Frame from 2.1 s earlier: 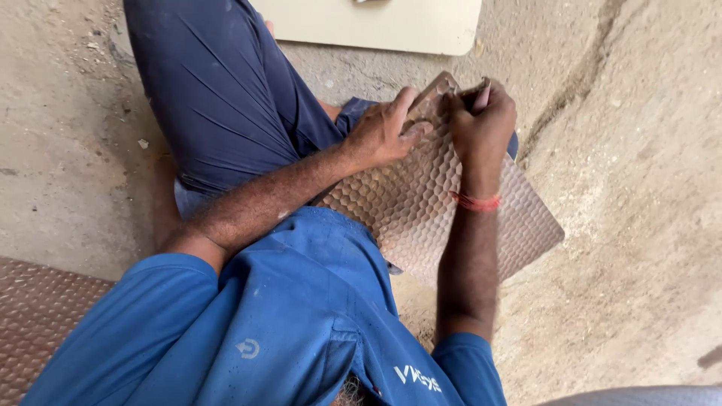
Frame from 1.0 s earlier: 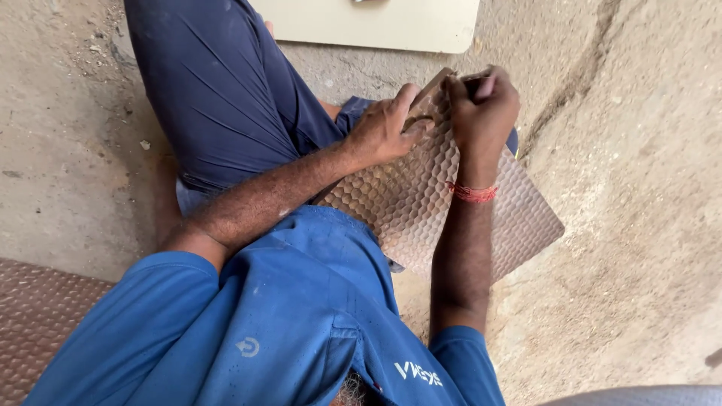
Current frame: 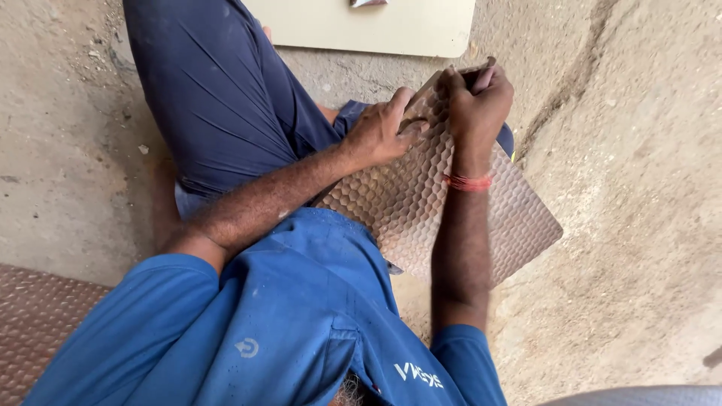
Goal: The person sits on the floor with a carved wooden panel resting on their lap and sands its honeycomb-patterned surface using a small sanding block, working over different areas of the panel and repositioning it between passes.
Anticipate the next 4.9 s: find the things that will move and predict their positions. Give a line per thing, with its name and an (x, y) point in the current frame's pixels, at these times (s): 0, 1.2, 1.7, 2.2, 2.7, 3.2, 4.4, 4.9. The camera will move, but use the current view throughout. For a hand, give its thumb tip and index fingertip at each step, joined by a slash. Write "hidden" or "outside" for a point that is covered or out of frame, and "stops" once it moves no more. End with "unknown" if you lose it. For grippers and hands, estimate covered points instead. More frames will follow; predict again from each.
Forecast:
carved honeycomb wooden panel: (437, 198) (452, 198) (455, 192) (458, 191) stops
small folded sandpaper block: (478, 77) (446, 160) (426, 108) (454, 97) (446, 113) (447, 95) (450, 84) (452, 85)
left hand: (425, 128)/(409, 101) (440, 192)/(450, 134) (432, 114)/(424, 97) (463, 94)/(462, 82) (451, 128)/(457, 103) (443, 94)/(452, 77) (443, 82)/(447, 72) (440, 83)/(447, 73)
right hand: (451, 72)/(460, 80) (463, 191)/(446, 153) (512, 197)/(542, 168) (508, 136)/(515, 127) (509, 136)/(517, 129) (509, 134)/(515, 129) stops

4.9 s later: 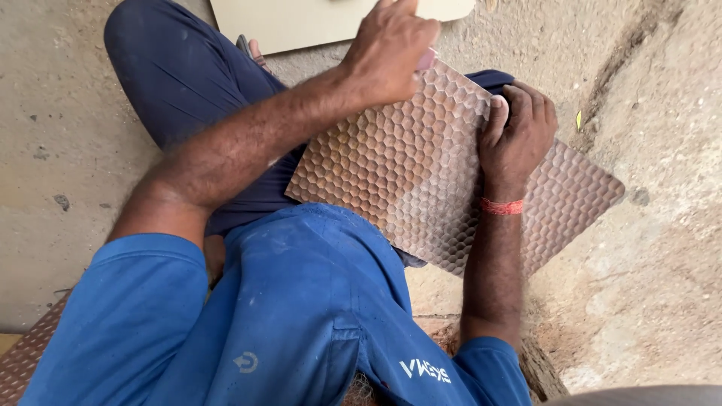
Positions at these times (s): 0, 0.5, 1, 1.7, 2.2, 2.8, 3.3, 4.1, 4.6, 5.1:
carved honeycomb wooden panel: (449, 170) (450, 170) (454, 167) (456, 164) (451, 163) (451, 165) (440, 165) stops
small folded sandpaper block: (425, 59) (422, 58) (421, 45) (433, 52) (442, 61) (434, 45) (354, 48) (346, 48) (353, 48) (293, 69)
left hand: (413, 60)/(415, 47) (404, 59)/(410, 57) (411, 51)/(415, 36) (435, 59)/(418, 55) (424, 65)/(426, 61) (437, 40)/(441, 27) (376, 56)/(353, 46) (335, 63)/(348, 45) (338, 68)/(354, 44) (348, 51)/(359, 43)

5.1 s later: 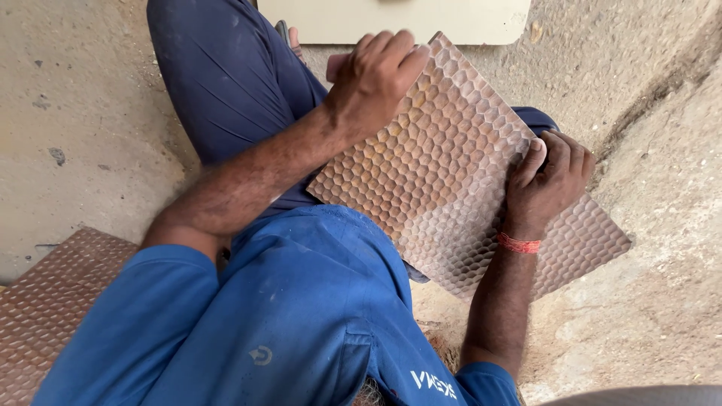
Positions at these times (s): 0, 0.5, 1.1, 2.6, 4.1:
small folded sandpaper block: (342, 65) (340, 58) (343, 45) (313, 70) (436, 163)
left hand: (403, 59)/(416, 54) (408, 54)/(413, 54) (411, 45)/(430, 37) (380, 73)/(416, 55) (417, 157)/(429, 118)
right hand: (543, 138)/(543, 134) (545, 135)/(544, 132) (546, 133)/(545, 129) (547, 131)/(547, 128) (419, 166)/(452, 139)

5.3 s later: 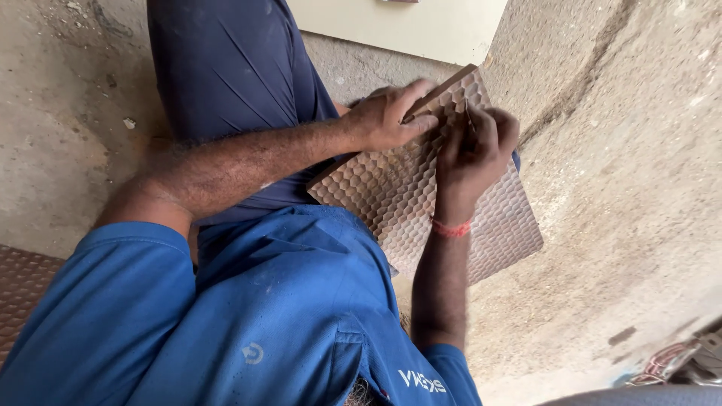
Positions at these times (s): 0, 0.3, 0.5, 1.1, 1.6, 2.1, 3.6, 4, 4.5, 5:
small folded sandpaper block: (469, 130) (473, 116) hidden hidden hidden hidden hidden (485, 130) hidden hidden
left hand: (434, 121)/(435, 81) (429, 122)/(430, 93) (432, 125)/(432, 92) (433, 123)/(427, 100) (434, 123)/(429, 95) stops
right hand: (466, 116)/(468, 112) (444, 101)/(460, 96) (448, 98)/(460, 90) (444, 94)/(459, 92) (452, 98)/(457, 92) (444, 98)/(450, 94) (450, 94)/(457, 104) (476, 104)/(478, 102) (450, 106)/(451, 107) (449, 100)/(453, 110)

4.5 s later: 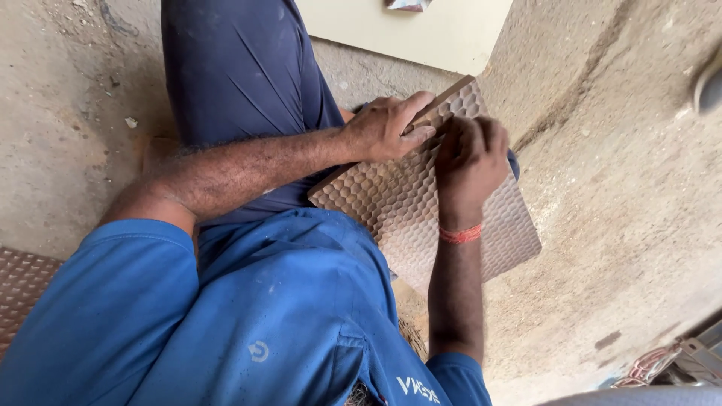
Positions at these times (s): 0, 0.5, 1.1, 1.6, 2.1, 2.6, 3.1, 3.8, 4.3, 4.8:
small folded sandpaper block: hidden hidden hidden hidden (502, 140) (487, 119) (487, 122) (488, 138) hidden hidden
right hand: (452, 119)/(453, 120) (450, 112)/(454, 122) (452, 112)/(453, 124) (449, 112)/(454, 122) (490, 120)/(489, 119) (466, 114)/(468, 115) (466, 111)/(466, 115) (473, 120)/(475, 121) (473, 119)/(468, 125) (476, 114)/(473, 124)

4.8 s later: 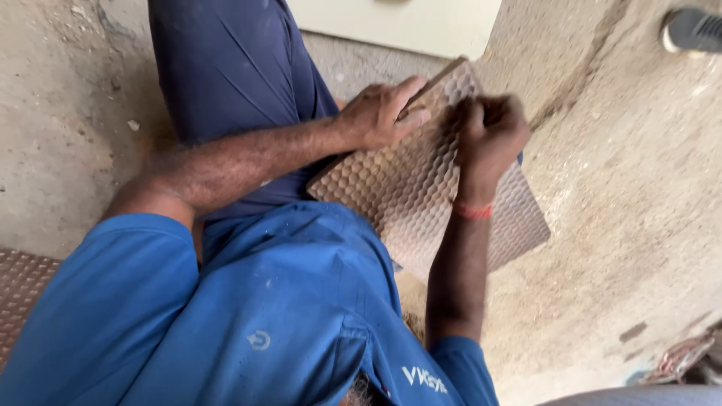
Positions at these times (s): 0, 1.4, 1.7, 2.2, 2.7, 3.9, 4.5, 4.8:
small folded sandpaper block: hidden hidden (483, 134) hidden hidden hidden (503, 140) (481, 140)
right hand: (473, 102)/(470, 112) (471, 120)/(468, 122) (469, 117)/(469, 120) (476, 113)/(472, 122) (471, 113)/(471, 118) (459, 109)/(461, 121) (479, 124)/(482, 127) (462, 123)/(465, 129)

